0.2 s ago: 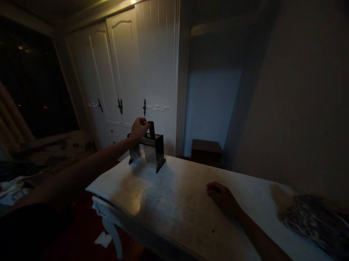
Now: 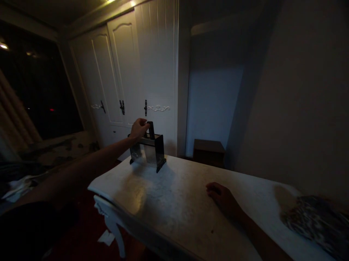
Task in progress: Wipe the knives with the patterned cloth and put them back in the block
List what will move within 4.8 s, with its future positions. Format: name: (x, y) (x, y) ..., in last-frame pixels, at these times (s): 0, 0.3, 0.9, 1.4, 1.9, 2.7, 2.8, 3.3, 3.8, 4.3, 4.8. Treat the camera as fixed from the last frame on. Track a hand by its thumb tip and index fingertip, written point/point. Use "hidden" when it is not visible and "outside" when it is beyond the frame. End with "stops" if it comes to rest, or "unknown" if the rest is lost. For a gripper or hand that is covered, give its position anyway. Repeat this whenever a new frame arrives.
cleaver with black handle: (153, 141) (153, 141) (151, 141) (149, 129) (143, 113) (189, 152) (192, 155) (194, 170) (190, 167) (186, 163) (193, 165)
patterned cloth: (317, 222) (317, 222) (317, 222) (317, 222) (317, 222) (317, 222) (317, 222) (317, 222) (255, 201) (215, 188) (204, 187)
left hand: (149, 125)/(147, 122) (155, 129)/(151, 124) (157, 132)/(154, 132) (157, 117)/(152, 116) (142, 88)/(140, 86) (175, 139)/(174, 136) (176, 145)/(176, 141) (176, 164)/(175, 161) (176, 165)/(173, 162) (174, 164)/(170, 162) (177, 172)/(175, 166)
right hand: (210, 192)/(206, 188) (210, 191)/(206, 189) (210, 192)/(206, 188) (210, 192)/(207, 189) (211, 192)/(207, 189) (217, 190)/(215, 186) (219, 190)/(217, 186) (287, 208)/(282, 197) unknown

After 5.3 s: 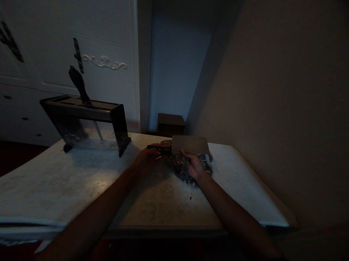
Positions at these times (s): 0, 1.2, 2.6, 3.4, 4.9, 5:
cleaver with black handle: (182, 146) (171, 138) (173, 139) (168, 137) (179, 149) (179, 149)
patterned cloth: (188, 167) (187, 161) (198, 164) (189, 163) (209, 156) (210, 155)
left hand: (159, 153)/(159, 146) (171, 160)/(168, 163) (171, 163)/(167, 165) (166, 160)/(163, 162) (166, 168)/(166, 169) (166, 168)/(166, 169)
right hand: (181, 151)/(181, 149) (186, 147)/(186, 144) (177, 162)/(169, 152) (194, 151)/(191, 144) (197, 141)/(196, 131) (198, 141)/(198, 131)

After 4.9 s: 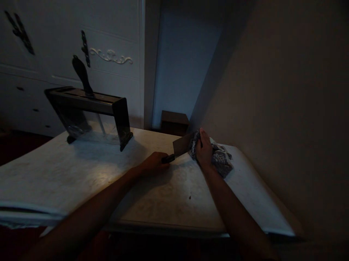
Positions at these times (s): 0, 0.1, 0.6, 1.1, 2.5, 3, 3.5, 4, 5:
cleaver with black handle: (181, 147) (181, 146) (181, 145) (176, 138) (180, 132) (182, 136) (181, 135) (168, 133) (183, 138)
patterned cloth: (213, 155) (213, 154) (212, 154) hidden (197, 159) (198, 158) (199, 158) (201, 160) (204, 163)
left hand: (167, 165)/(167, 166) (167, 165)/(166, 166) (169, 165)/(166, 166) (170, 160)/(166, 161) (169, 154)/(171, 148) (171, 150)/(168, 158) (167, 147)/(167, 162) (158, 141)/(162, 151) (169, 148)/(166, 165)
right hand: (200, 140)/(199, 129) (201, 140)/(202, 129) (205, 141)/(203, 136) unknown

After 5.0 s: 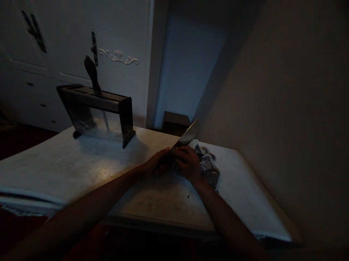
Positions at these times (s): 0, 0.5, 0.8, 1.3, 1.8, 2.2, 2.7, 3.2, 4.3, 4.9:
cleaver with black handle: (184, 138) (184, 139) (185, 143) (185, 147) (182, 139) (176, 139) (189, 140) (185, 149) (184, 151) (183, 147)
patterned cloth: (203, 164) (202, 164) (202, 164) (200, 161) (198, 159) (199, 156) (201, 162) (207, 157) stops
left hand: (170, 147)/(166, 164) (175, 162)/(173, 159) (176, 165)/(175, 162) (177, 166)/(174, 164) (175, 156)/(168, 157) (174, 156)/(167, 157) (169, 162)/(170, 159) (169, 164)/(170, 162) (168, 167)/(170, 163) (163, 164)/(167, 160)
right hand: (177, 158)/(172, 153) (183, 154)/(182, 146) (179, 155)/(175, 146) (193, 147)/(189, 138) (199, 146)/(196, 138) (207, 142)/(207, 137) (183, 152)/(180, 143) (213, 143)/(212, 135) (213, 142)/(210, 136) (210, 144)/(208, 138)

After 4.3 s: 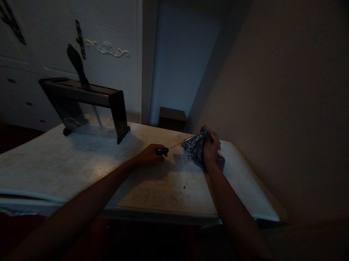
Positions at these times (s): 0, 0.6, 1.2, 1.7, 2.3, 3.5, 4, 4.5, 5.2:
cleaver with black handle: (179, 144) (178, 140) (176, 142) (174, 142) (176, 136) (170, 124) (170, 128) (183, 133) (175, 132)
patterned cloth: (201, 150) (200, 149) (203, 149) (200, 150) (196, 150) (185, 155) (187, 150) (197, 155) (192, 153)
left hand: (164, 160)/(166, 157) (159, 157)/(163, 154) (156, 158)/(160, 155) (155, 157)/(160, 153) (158, 153)/(162, 150) (163, 139)/(157, 149) (165, 141)/(158, 148) (174, 154)/(170, 160) (170, 146)/(162, 153)
right hand: (208, 134)/(205, 128) (205, 136)/(203, 130) (205, 135)/(203, 126) (201, 137)/(197, 130) (199, 135)/(199, 131) (176, 145)/(176, 143) (192, 136)/(194, 134) (178, 145)/(176, 138) (192, 138)/(193, 134)

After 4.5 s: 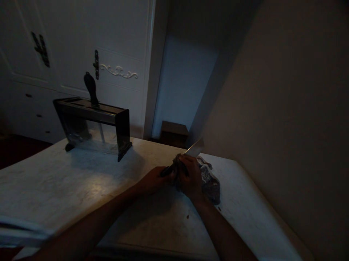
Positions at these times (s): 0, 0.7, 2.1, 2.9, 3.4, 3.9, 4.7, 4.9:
cleaver with black handle: (187, 152) (178, 151) (172, 148) (176, 167) (177, 167) (177, 161) (177, 147) (178, 147)
patterned cloth: (201, 178) (196, 174) (197, 174) (212, 177) (214, 178) (206, 173) (191, 177) (191, 177)
left hand: (176, 175)/(172, 181) (172, 167)/(164, 173) (167, 161)/(159, 169) (168, 174)/(157, 178) (169, 176)/(158, 178) (168, 171)/(157, 176) (171, 165)/(164, 174) (171, 162)/(167, 173)
right hand: (181, 166)/(179, 158) (196, 157)/(196, 152) (187, 162)/(184, 155) (193, 160)/(190, 152) (199, 159)/(197, 150) (202, 154)/(202, 152) (184, 163)/(183, 158) (183, 164)/(183, 159)

